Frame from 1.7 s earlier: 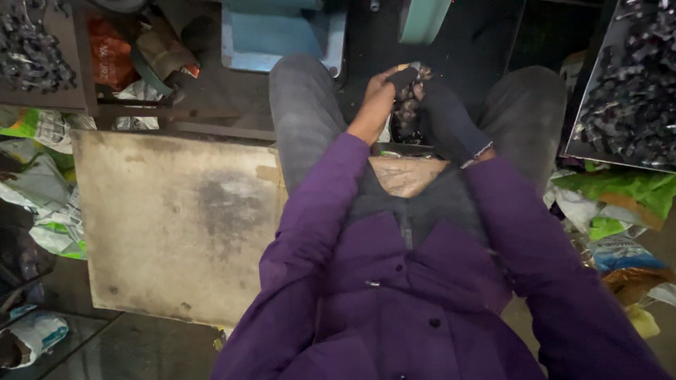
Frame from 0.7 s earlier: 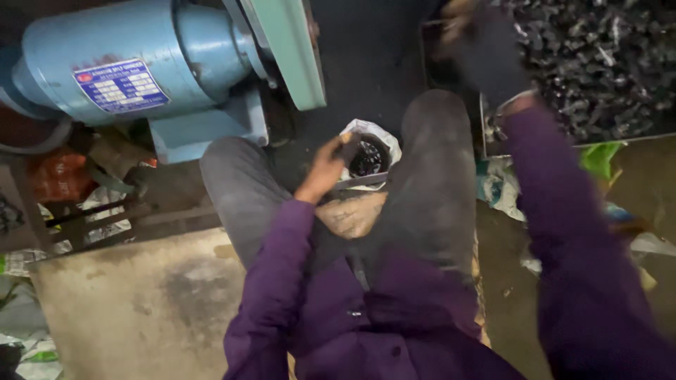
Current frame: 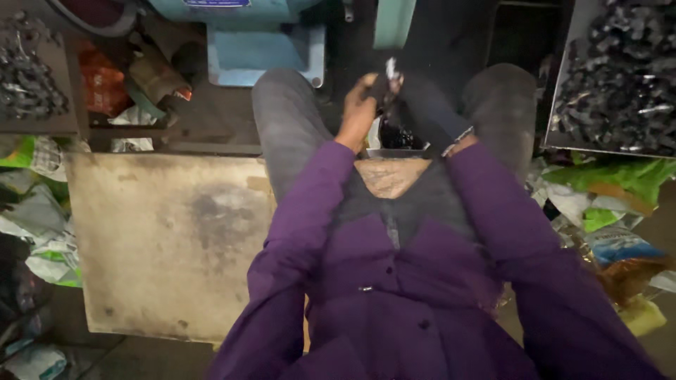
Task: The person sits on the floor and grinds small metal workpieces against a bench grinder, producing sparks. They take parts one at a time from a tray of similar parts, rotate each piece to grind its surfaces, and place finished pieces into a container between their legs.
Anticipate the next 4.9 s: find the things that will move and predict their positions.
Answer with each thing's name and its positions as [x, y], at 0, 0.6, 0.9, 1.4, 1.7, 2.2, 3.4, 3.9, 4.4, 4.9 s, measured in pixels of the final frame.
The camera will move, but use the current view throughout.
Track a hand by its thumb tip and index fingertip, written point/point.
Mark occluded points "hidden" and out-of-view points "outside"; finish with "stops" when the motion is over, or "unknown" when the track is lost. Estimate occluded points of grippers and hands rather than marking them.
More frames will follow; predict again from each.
small metal workpiece: [390, 74] [397, 69] [398, 69] [393, 77] [394, 78] [397, 73] [427, 77] hidden hidden hidden
small metal workpiece: hidden hidden hidden hidden hidden hidden hidden hidden [383, 90] [404, 67]
left hand: [376, 96]/[382, 72] [383, 89]/[388, 65] [379, 81]/[395, 67] [381, 92]/[390, 74] [381, 90]/[384, 65] [384, 94]/[387, 65] [406, 110]/[420, 100] [422, 134]/[442, 108] [374, 92]/[373, 69] [385, 99]/[387, 71]
right hand: [394, 85]/[388, 93] [398, 81]/[401, 70] [402, 69]/[399, 74] [396, 86]/[400, 68] [403, 70]/[392, 74] [395, 92]/[395, 86] [444, 69]/[446, 69] [577, 26]/[586, 20] [390, 102]/[384, 105] [402, 79]/[398, 79]

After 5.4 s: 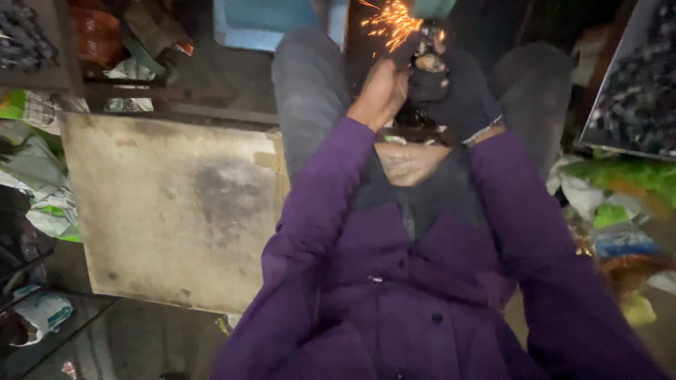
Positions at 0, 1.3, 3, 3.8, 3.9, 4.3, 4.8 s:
small metal workpiece: hidden hidden hidden [405, 64] [421, 40] [433, 39] [428, 41]
left hand: [408, 49]/[427, 40] [412, 59]/[415, 39] [410, 107]/[427, 78] [399, 61]/[401, 39] [400, 67]/[409, 40] [405, 70]/[413, 37] [409, 51]/[429, 38]
right hand: [435, 39]/[429, 51] [420, 64]/[415, 67] outside [417, 72]/[411, 75] [427, 58]/[417, 61] [428, 54]/[423, 46] [435, 43]/[429, 51]

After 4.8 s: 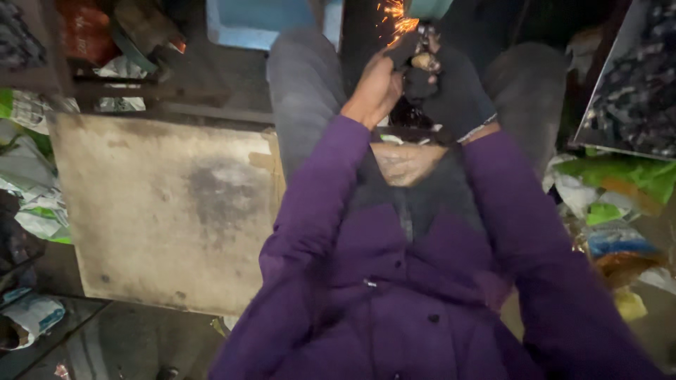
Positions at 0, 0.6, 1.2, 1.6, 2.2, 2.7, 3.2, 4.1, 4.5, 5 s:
small metal workpiece: [425, 40] [409, 65] [424, 46] [414, 39] [425, 44] hidden hidden hidden hidden hidden
small metal workpiece: hidden hidden hidden hidden hidden hidden [500, 21] [428, 40] [423, 48] [418, 55]
left hand: [406, 51]/[425, 38] [398, 57]/[403, 37] [407, 68]/[417, 36] [406, 48]/[417, 37] [405, 54]/[418, 34] [437, 144]/[470, 119] [413, 82]/[427, 52] [402, 70]/[413, 38] [407, 51]/[428, 43] [401, 63]/[411, 43]
right hand: [431, 43]/[425, 51] [423, 60]/[412, 59] [420, 67]/[420, 64] [415, 49]/[409, 59] [446, 26]/[435, 29] unknown

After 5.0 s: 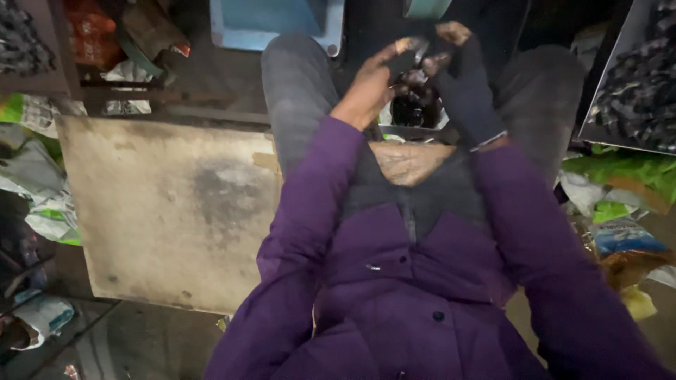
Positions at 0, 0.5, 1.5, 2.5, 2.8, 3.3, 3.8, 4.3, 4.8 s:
small metal workpiece: [419, 55] [444, 29] [414, 65] hidden hidden hidden hidden hidden hidden
small metal workpiece: hidden hidden hidden hidden [411, 71] [424, 35] [423, 55] [425, 45] [439, 27]
left hand: [402, 63]/[412, 42] [420, 73]/[426, 36] [403, 55]/[416, 40] [415, 107]/[433, 83] [399, 69]/[402, 44] [404, 62]/[418, 47] [408, 56]/[427, 43] [409, 61]/[417, 40] [428, 57]/[437, 29]
right hand: [425, 67]/[426, 54] [454, 24]/[439, 30] [412, 77]/[432, 64] unknown

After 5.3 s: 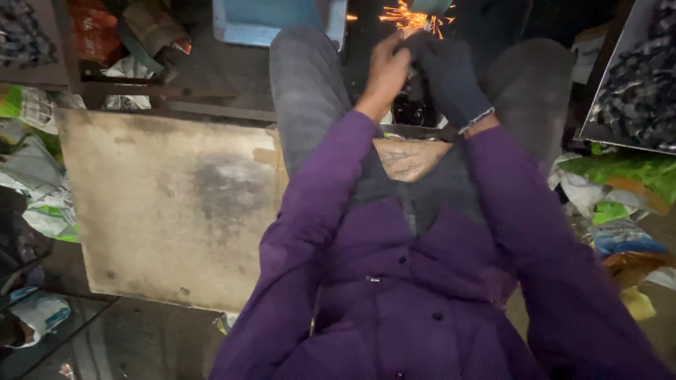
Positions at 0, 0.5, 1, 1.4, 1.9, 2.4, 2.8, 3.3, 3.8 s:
small metal workpiece: [419, 38] [423, 50] [456, 23] [507, 114] [505, 96] hidden hidden hidden hidden
left hand: [410, 57]/[419, 40] [405, 50]/[421, 39] [433, 64]/[441, 30] [430, 175]/[480, 105] [412, 150]/[444, 118] [401, 128]/[427, 93] [393, 137]/[417, 103] [432, 87]/[442, 71] [431, 85]/[457, 76]
right hand: [420, 56]/[418, 60] [411, 71]/[412, 73] [478, 10]/[464, 10] [502, 134]/[532, 116] [482, 104]/[486, 80] outside outside [458, 74]/[460, 69] [438, 99]/[432, 83]

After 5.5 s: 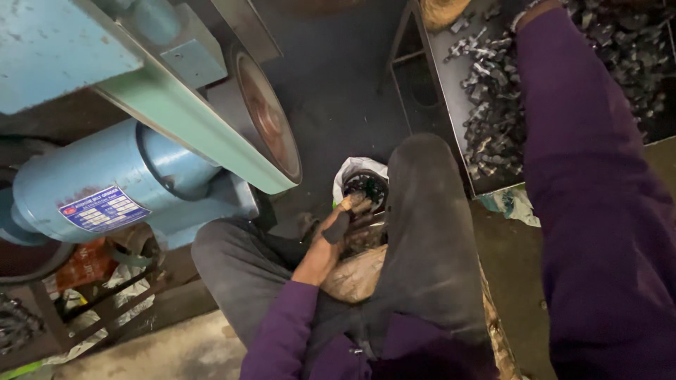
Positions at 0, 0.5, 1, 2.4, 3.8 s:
small metal workpiece: hidden hidden hidden [313, 206] [312, 188]
left hand: [343, 204]/[361, 194] [344, 210]/[363, 200] [347, 208]/[364, 197] [307, 205]/[297, 187] [312, 200]/[310, 182]
right hand: [473, 19]/[494, 14] [468, 23]/[486, 16] [458, 36]/[478, 4] [320, 218]/[319, 228] [312, 204]/[311, 197]

